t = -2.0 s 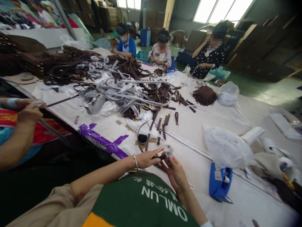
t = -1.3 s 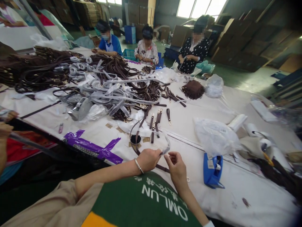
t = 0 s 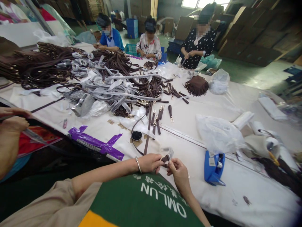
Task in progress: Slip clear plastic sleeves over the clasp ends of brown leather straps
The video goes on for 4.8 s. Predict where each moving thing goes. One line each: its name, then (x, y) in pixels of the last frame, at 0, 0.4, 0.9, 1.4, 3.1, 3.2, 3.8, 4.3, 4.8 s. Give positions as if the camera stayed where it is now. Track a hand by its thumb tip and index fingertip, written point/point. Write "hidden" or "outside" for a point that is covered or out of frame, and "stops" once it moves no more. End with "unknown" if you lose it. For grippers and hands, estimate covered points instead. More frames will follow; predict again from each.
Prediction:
long brown leather strap with clasp: (147, 158) (143, 155) (142, 153) (142, 152) (138, 142) stops
long clear plastic sleeve: (168, 149) (173, 143) (167, 140) (166, 141) (179, 137) stops
left hand: (164, 163)/(163, 166) (164, 161)/(161, 163) (163, 161)/(159, 163) (167, 160)/(165, 164) (150, 142)/(152, 142) (150, 135)/(152, 135) (151, 132)/(151, 130) (147, 128)/(146, 129) (137, 136)/(137, 136)
right hand: (170, 161)/(170, 164) (166, 162)/(168, 163) (166, 161)/(167, 163) (178, 155)/(169, 158) (199, 123)/(200, 126) (190, 131)/(192, 132) (161, 139)/(160, 138) (158, 145)/(157, 143) (147, 140)/(145, 138)

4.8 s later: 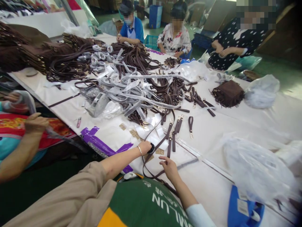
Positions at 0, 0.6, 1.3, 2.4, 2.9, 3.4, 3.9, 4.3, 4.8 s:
long brown leather strap with clasp: (152, 177) (152, 177) (152, 177) (152, 177) (164, 181) (161, 186) (147, 183) (141, 182) (137, 174)
small translucent white wrapper: hidden (164, 137) (170, 159) (196, 212) (217, 215) (215, 209) (194, 198) (187, 191) (184, 191)
left hand: (149, 150)/(149, 149) (166, 144)/(166, 144) (161, 167)/(162, 160) (194, 205)/(206, 206) (195, 210)/(194, 203) (202, 204)/(196, 198) (191, 205)/(184, 194) (176, 212)/(181, 201) (168, 205)/(174, 192)
right hand: (162, 161)/(160, 158) (172, 162)/(170, 160) (185, 147)/(183, 143) outside/(202, 226) (226, 219)/(220, 214) (225, 210)/(219, 208) (195, 194)/(190, 193) (193, 185)/(192, 186) (191, 189)/(190, 189)

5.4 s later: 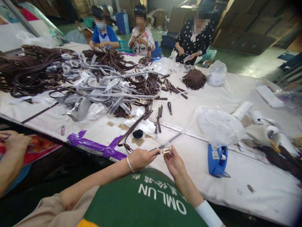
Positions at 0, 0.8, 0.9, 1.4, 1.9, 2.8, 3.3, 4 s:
long brown leather strap with clasp: (128, 149) (133, 152) (130, 152) (130, 154) (130, 155) (138, 158) (135, 155) (134, 149)
small translucent white wrapper: (167, 149) (167, 147) (167, 147) (167, 146) (173, 151) (180, 157) (167, 156) (175, 155)
left hand: (155, 158)/(158, 150) (162, 148)/(162, 160) (162, 151)/(162, 163) (161, 153)/(159, 159) (159, 156)/(159, 159) (165, 157)/(164, 159) (166, 153)/(163, 154) (162, 162)/(169, 159)
right hand: (171, 146)/(171, 148) (165, 148)/(162, 149) (168, 147)/(165, 148) (165, 150)/(162, 150) (174, 148)/(168, 152) (181, 152)/(180, 155) (169, 149)/(167, 150) (179, 143)/(178, 147)

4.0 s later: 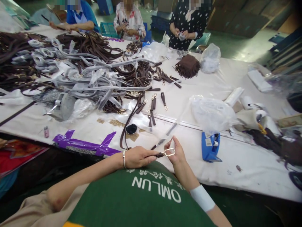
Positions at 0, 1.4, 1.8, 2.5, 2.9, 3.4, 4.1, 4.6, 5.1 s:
long brown leather strap with clasp: (125, 147) (125, 145) (125, 144) (125, 147) (126, 145) (125, 148) (122, 150) (112, 150) (108, 146)
small translucent white wrapper: (169, 148) (168, 145) (168, 144) (165, 142) (159, 139) (161, 140) hidden hidden hidden
long clear plastic sleeve: hidden hidden hidden hidden hidden hidden (154, 145) (146, 142) (141, 138)
left hand: (155, 159)/(163, 155) (154, 158)/(160, 154) (153, 156)/(159, 152) (159, 148)/(158, 152) (158, 140)/(158, 149) (156, 145)/(157, 150) (151, 151)/(155, 150) (140, 153)/(144, 153) (136, 151)/(137, 151)
right hand: (172, 136)/(172, 140) (172, 135)/(172, 136) (172, 134)/(172, 136) (171, 134)/(169, 134) (161, 137)/(157, 137) (161, 142)/(159, 145) (156, 150)/(153, 155) (145, 152)/(145, 158) (140, 153)/(143, 146)

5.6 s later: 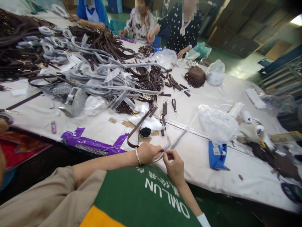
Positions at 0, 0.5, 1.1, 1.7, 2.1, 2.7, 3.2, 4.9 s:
long brown leather strap with clasp: (132, 145) (134, 144) (137, 139) (138, 138) (139, 139) (139, 143) (139, 143) (150, 153)
long clear plastic sleeve: (186, 131) (186, 131) (186, 131) (186, 131) (186, 131) (186, 131) (186, 131) (181, 135)
long clear plastic sleeve: (168, 140) (166, 142) (170, 140) (171, 136) (170, 135) (169, 141) (169, 146) (185, 132)
left hand: (161, 154)/(157, 152) (161, 152)/(161, 154) (154, 147)/(152, 151) (159, 148)/(157, 149) (161, 150)/(158, 149) (158, 157)/(158, 154) (157, 158)/(157, 160) (171, 146)/(169, 150)
right hand: (165, 154)/(165, 154) (163, 153)/(163, 154) (166, 147)/(167, 149) (164, 148)/(165, 150) (161, 151)/(162, 151) (161, 156)/(162, 157) (170, 154)/(162, 156) (231, 109)/(228, 112)

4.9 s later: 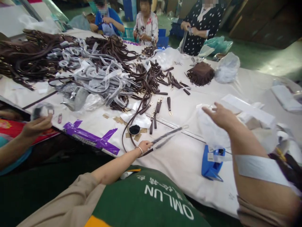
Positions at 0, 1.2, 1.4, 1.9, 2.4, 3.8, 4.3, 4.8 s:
long brown leather strap with clasp: (130, 148) (124, 143) (118, 143) (106, 139) (105, 137) (101, 124) (108, 135) (128, 149)
long clear plastic sleeve: (172, 136) (170, 131) (167, 138) (143, 139) (143, 140) (130, 138) (134, 213) outside
long clear plastic sleeve: (171, 132) (166, 130) (163, 135) (141, 137) (142, 139) (129, 130) (148, 208) outside
left hand: (153, 144)/(152, 148) (158, 145)/(156, 150) (152, 146)/(147, 152) (131, 150)/(130, 153) (131, 149)/(131, 150) (90, 119)/(95, 124) (102, 115)/(106, 120) (151, 180)/(155, 182)
right hand: (211, 105)/(211, 111) (156, 147)/(157, 149) (150, 149)/(152, 145) (136, 151)/(136, 151) (139, 152)/(142, 151) (176, 144)/(175, 136) unknown

